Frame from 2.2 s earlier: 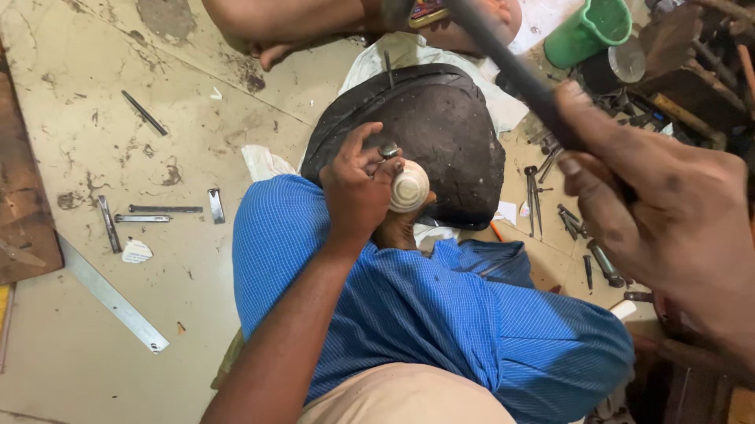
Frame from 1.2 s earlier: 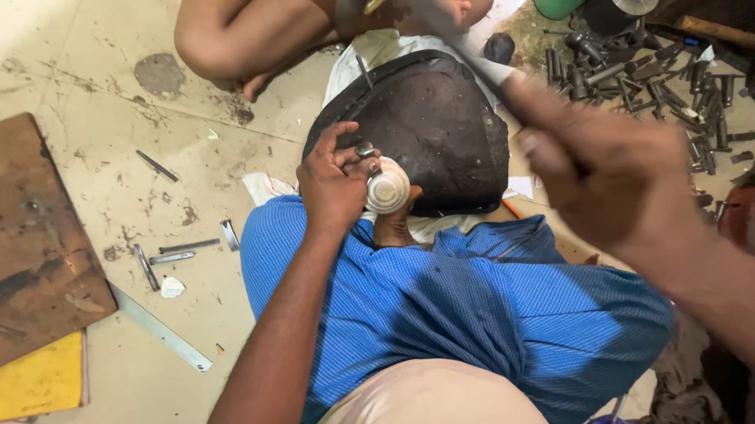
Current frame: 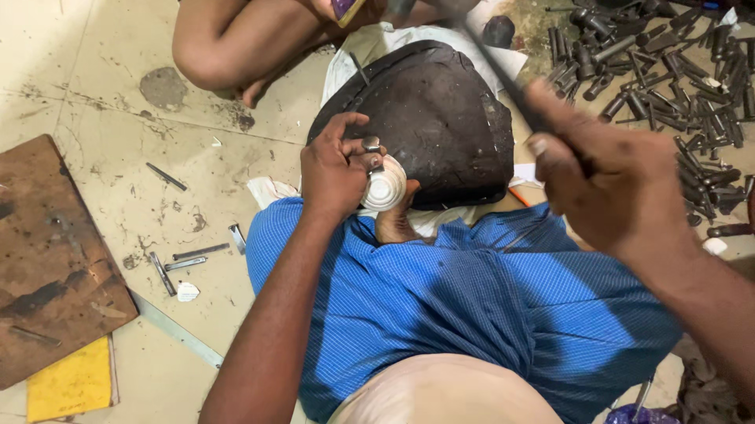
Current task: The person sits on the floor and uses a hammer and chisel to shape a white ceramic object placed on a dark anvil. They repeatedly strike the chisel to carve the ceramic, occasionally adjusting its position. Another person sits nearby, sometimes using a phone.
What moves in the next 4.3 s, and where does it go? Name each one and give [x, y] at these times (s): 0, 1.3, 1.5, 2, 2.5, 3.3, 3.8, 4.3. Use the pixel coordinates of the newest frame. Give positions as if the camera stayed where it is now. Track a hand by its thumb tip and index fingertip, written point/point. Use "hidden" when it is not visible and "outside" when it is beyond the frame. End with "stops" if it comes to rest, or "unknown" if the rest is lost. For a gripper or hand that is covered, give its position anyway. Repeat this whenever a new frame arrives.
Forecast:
dark-handled metal hammer: [495, 67] [525, 113] [521, 143] [464, 197] [571, 184] [500, 223] [476, 230] [572, 216]
short steel chisel: [372, 151] [382, 158] [386, 158] [395, 164] [402, 166] [408, 170] [410, 171] [416, 175]
left hand: [373, 160]/[366, 124] [375, 165]/[382, 136] [380, 164]/[387, 134] [388, 167]/[397, 135] [392, 168]/[404, 138] [401, 176]/[413, 142] [411, 179]/[419, 145] [393, 177]/[425, 152]
right hand: [526, 156]/[507, 120] [522, 219]/[524, 173] [526, 222]/[531, 179] [500, 245]/[501, 206] [521, 248]/[526, 215] [513, 268]/[524, 234] [507, 270]/[513, 237] [520, 274]/[522, 251]

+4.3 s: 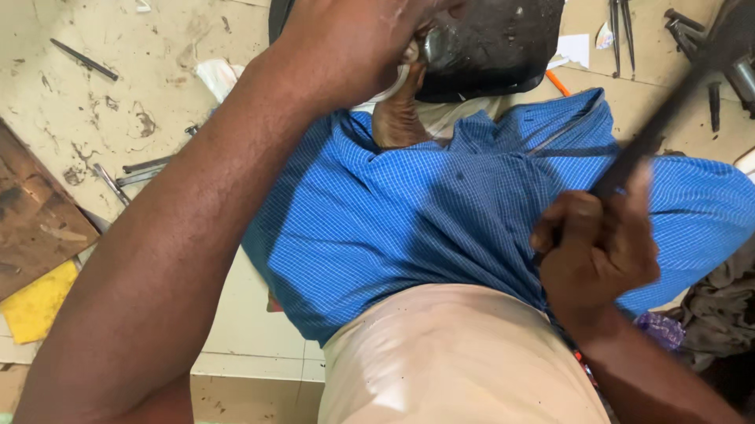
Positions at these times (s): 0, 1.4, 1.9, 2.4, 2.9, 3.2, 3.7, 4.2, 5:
dark-handled metal hammer: [663, 118] [490, 162] [552, 122] [560, 133] [568, 132] [677, 102] outside outside outside
short steel chisel: [432, 47] hidden [302, 85] [386, 60] [409, 35] [290, 41] outside outside outside
white ridged ceramic piece: [392, 82] [392, 82] [392, 82] [427, 46] [452, 1] outside stops
left hand: [396, 50]/[449, 3] [423, 79]/[443, 60] [360, 116]/[318, 17] [463, 75]/outside [471, 54]/outside [316, 29]/outside outside outside outside
right hand: [562, 196]/[571, 166] [492, 212]/[510, 182] [522, 192]/[544, 157] [533, 199]/[559, 161] [541, 206]/[569, 167] [629, 191]/[676, 146] outside outside outside

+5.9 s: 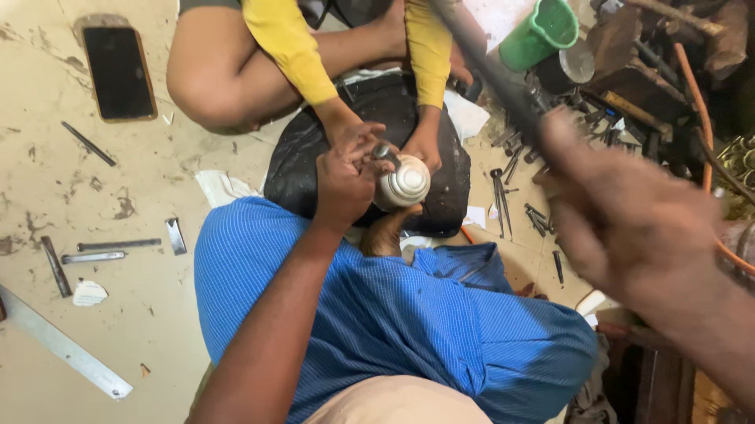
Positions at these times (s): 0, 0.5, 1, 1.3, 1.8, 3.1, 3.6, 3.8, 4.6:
dark-handled metal hammer: [501, 88] [434, 171] [404, 146] [393, 183] [444, 192] [422, 107] [460, 133] [457, 144] [481, 122]
short steel chisel: [387, 155] [380, 168] [388, 169] hidden hidden [387, 162] [393, 156] [398, 155] [398, 145]
left hand: [388, 161]/[382, 130] [385, 165]/[376, 150] [392, 170]/[374, 152] [396, 172]/[377, 157] [396, 170]/[377, 158] [391, 165]/[369, 143] [400, 160]/[375, 123] [401, 160]/[379, 115] [401, 144]/[394, 74]
right hand: [539, 201]/[527, 151] [540, 230]/[489, 170] [525, 209]/[462, 155] [528, 245]/[462, 185] [563, 266]/[491, 208] [519, 187]/[465, 138] [531, 161]/[489, 117] [531, 170]/[504, 133] [546, 164]/[538, 126]

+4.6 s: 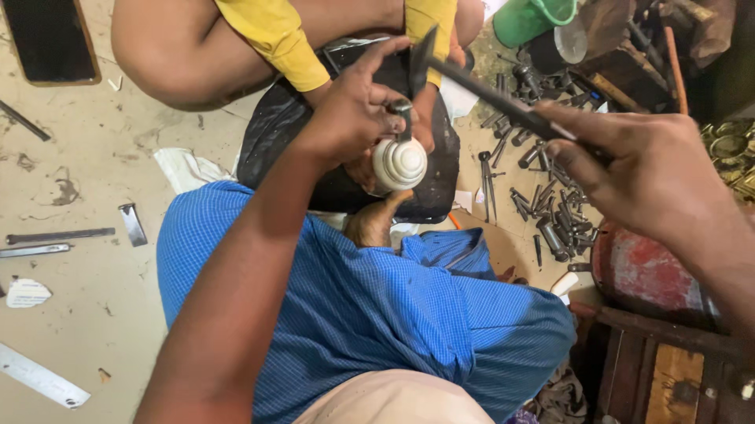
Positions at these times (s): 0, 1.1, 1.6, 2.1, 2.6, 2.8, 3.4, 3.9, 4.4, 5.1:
dark-handled metal hammer: [495, 100] [526, 203] [516, 163] [522, 132] [513, 78] [619, 28] [545, 45] [433, 141] [435, 134] [409, 212]
short steel chisel: [403, 120] hidden [357, 125] [401, 116] [398, 117] [400, 121] [382, 126] [378, 136] [377, 135] [372, 141]
left hand: [407, 118]/[404, 39] [384, 183]/[394, 125] [365, 120]/[359, 97] [407, 118]/[414, 95] [398, 120]/[414, 90] [396, 123]/[408, 76] [381, 135]/[374, 84] [378, 136]/[366, 99] [382, 140]/[358, 114] [381, 144]/[359, 122]
right hand: [561, 150]/[556, 109] [497, 258]/[493, 242] [529, 240]/[519, 216] [547, 203]/[541, 160] [570, 160]/[566, 101] [582, 120]/[578, 72] [576, 159]/[557, 105] [540, 203]/[487, 129] [539, 215]/[494, 159] [515, 239]/[476, 191]

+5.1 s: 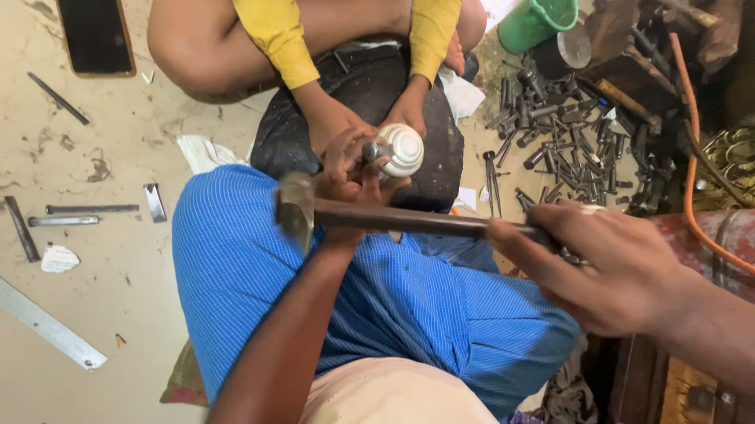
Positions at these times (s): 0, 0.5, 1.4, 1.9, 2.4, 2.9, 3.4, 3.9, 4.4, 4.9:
dark-handled metal hammer: [413, 220] [431, 211] [442, 216] [476, 184] [448, 168] [488, 75] [417, 107] [464, 122] [483, 147] [458, 157]
short steel chisel: [377, 151] [384, 152] [390, 167] [366, 134] [369, 133] [372, 132] [364, 116] [353, 132] [389, 157] [385, 168]
white ridged ceramic piece: [400, 151] [400, 151] [400, 151] [400, 151] [400, 151] [400, 151] [402, 168] [402, 187] stops
left hand: [386, 153]/[365, 132] [387, 156]/[372, 136] [401, 167]/[385, 149] [374, 137]/[364, 119] [391, 153]/[370, 129] [378, 138]/[352, 106] [378, 118]/[364, 87] [372, 137]/[365, 113] [391, 163]/[393, 133] [390, 167]/[374, 139]
right hand: [516, 249]/[480, 201] [529, 261]/[475, 225] [531, 266]/[488, 228] [550, 245]/[530, 206] [551, 215]/[503, 162] [503, 165]/[506, 140] [407, 172]/[410, 149] [450, 188]/[453, 166] [551, 206]/[537, 161] [550, 203]/[492, 153]

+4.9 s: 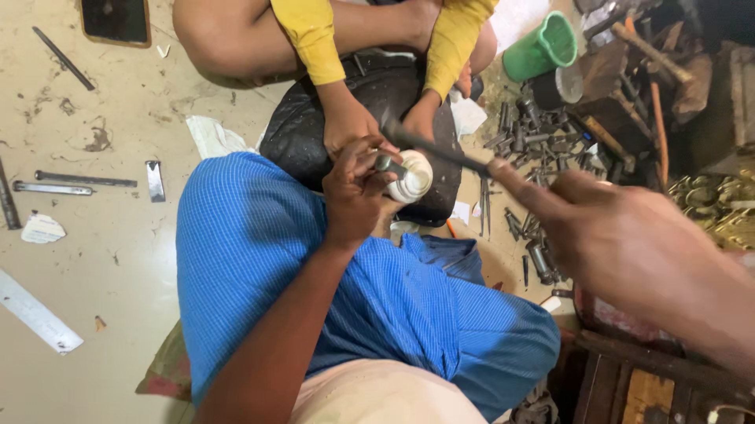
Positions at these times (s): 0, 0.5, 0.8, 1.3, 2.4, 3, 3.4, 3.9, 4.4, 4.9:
dark-handled metal hammer: [466, 161] [452, 164] [449, 188] [464, 146] [491, 151] [501, 126] [504, 153] [509, 162] [499, 187] [505, 291]
short steel chisel: [390, 166] [394, 169] [390, 171] [392, 166] [408, 162] [409, 154] [415, 158] [415, 158] [417, 160] [349, 140]
left hand: [395, 166]/[384, 137] [395, 168]/[392, 148] [400, 172]/[390, 153] [396, 172]/[381, 145] [412, 168]/[400, 131] [407, 159]/[414, 120] [408, 164]/[418, 120] [406, 162]/[430, 119] [410, 160]/[443, 122] [346, 145]/[355, 116]
right hand: [548, 215]/[500, 161] [563, 225]/[509, 179] [552, 247]/[497, 185] [563, 222]/[513, 170] [549, 201]/[521, 152] [568, 192]/[549, 161] [551, 215]/[544, 172] [546, 230]/[541, 191] [541, 243]/[535, 212] [488, 301]/[492, 279]

